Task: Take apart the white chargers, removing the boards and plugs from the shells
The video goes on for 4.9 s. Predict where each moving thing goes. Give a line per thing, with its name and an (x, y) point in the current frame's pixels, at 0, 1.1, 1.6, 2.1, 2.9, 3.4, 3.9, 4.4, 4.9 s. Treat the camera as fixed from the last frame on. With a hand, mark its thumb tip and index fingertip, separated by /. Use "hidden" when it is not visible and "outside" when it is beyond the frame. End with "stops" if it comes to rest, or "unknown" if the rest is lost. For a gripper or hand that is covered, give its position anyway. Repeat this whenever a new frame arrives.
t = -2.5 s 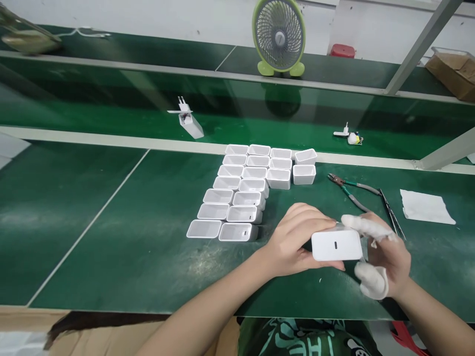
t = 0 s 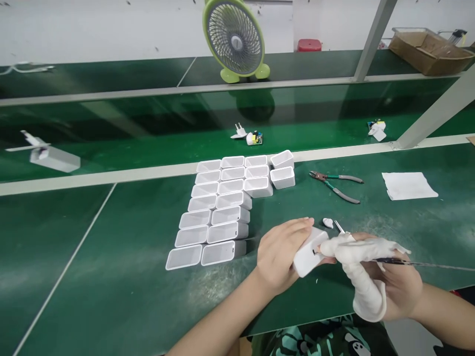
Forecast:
white charger with plug: (311, 252) (316, 250) (315, 250) (319, 248) (322, 247) (307, 250) (293, 253) hidden hidden
black tweezers: hidden hidden hidden (416, 289) (412, 248) (408, 234) (404, 221) (371, 220) (373, 227)
left hand: (331, 256)/(320, 234) (318, 254)/(317, 234) (316, 253)/(314, 236) (312, 246)/(315, 237) (329, 249)/(318, 238) (330, 273)/(311, 237) (329, 285)/(305, 237) (318, 274)/(293, 235) (312, 280)/(291, 239)

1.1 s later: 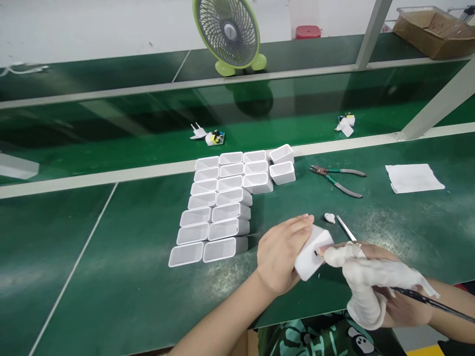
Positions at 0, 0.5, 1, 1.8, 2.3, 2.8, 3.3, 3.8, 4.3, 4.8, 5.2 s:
white charger with plug: (313, 252) (313, 252) (318, 248) (321, 247) (303, 252) hidden hidden hidden hidden (346, 116) (332, 120)
black tweezers: hidden hidden (421, 285) (417, 244) (413, 230) (409, 216) (374, 214) (376, 221) stops
circuit board with white plug: (345, 125) (345, 125) (345, 125) (345, 125) (345, 125) (345, 125) (345, 125) (345, 125) (345, 125) (345, 125) (117, 145)
left hand: (319, 251)/(317, 231) (316, 250)/(314, 232) (312, 242)/(315, 233) (330, 245)/(318, 234) (332, 269)/(310, 234) (331, 282)/(304, 234) (318, 273)/(292, 232) (311, 280)/(290, 236) (300, 307)/(296, 246) (303, 212)/(296, 200) (139, 144)/(127, 140)

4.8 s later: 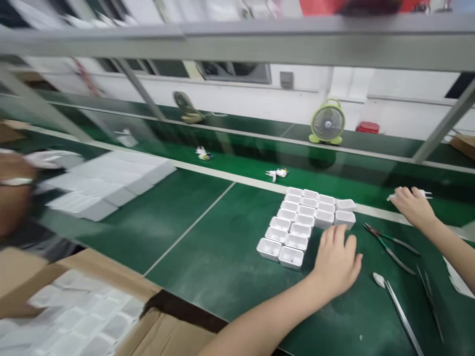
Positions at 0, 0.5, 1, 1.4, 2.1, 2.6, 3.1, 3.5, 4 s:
white charger with plug: (405, 196) (396, 196) (385, 196) (385, 196) (364, 185) (387, 196) stops
circuit board with white plug: (278, 174) (267, 170) (272, 160) (364, 319) (384, 324) (388, 265) (398, 308) (398, 273) (421, 294)
white charger shell: (291, 257) (291, 257) (291, 257) (291, 257) (291, 257) (291, 257) (291, 257) (291, 259) (335, 270)
left hand: (359, 256)/(355, 243) (274, 172)/(268, 168) (274, 165)/(272, 158) (360, 301)/(356, 301) (385, 324)/(380, 316) (403, 259)/(397, 259) (426, 281)/(452, 288) (301, 272)/(301, 272) (344, 287)/(337, 259)

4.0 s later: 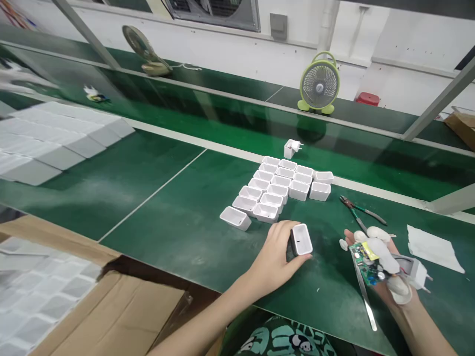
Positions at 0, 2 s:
circuit board with white plug: (379, 261) (361, 267)
white charger shell: (301, 239) (324, 263)
left hand: (308, 254)/(305, 229) (345, 297)/(333, 241)
right hand: (395, 275)/(373, 231) (352, 284)/(366, 239)

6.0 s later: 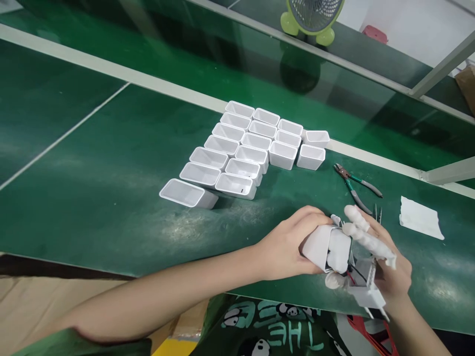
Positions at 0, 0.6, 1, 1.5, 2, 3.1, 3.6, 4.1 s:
circuit board with white plug: hidden (341, 262) (314, 232) (317, 222) (323, 221) (318, 215) (332, 225) hidden
white charger shell: (324, 248) (324, 241) (317, 229) (325, 226) (326, 224) (309, 217) (319, 223) hidden
left hand: (329, 272)/(335, 227) (323, 233)/(327, 198) (311, 224)/(287, 234) (315, 244)/(292, 245) (323, 229)/(294, 242) (303, 288)/(278, 297) (301, 181)/(297, 220) (289, 159)/(291, 201)

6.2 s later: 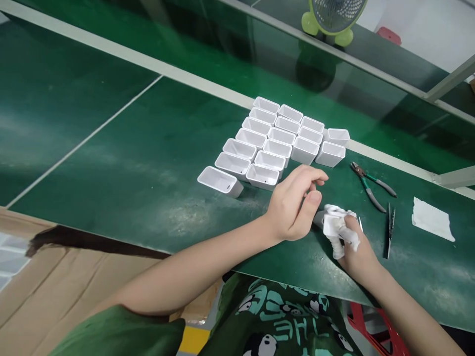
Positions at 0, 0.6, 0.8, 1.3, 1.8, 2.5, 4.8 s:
silver tweezers: hidden hidden hidden (368, 239) (368, 239) (411, 243) hidden
circuit board with white plug: hidden (359, 203) (357, 200) (335, 227) (334, 222) (337, 222) (341, 224)
white charger shell: hidden (362, 229) (351, 227) (341, 228) (344, 220) (345, 216) (350, 217)
left hand: (319, 195)/(332, 185) (339, 222)/(365, 214) (331, 216)/(353, 209) (341, 243)/(342, 219) (343, 245)/(334, 220) (344, 244)/(332, 221) (340, 245)/(343, 224)

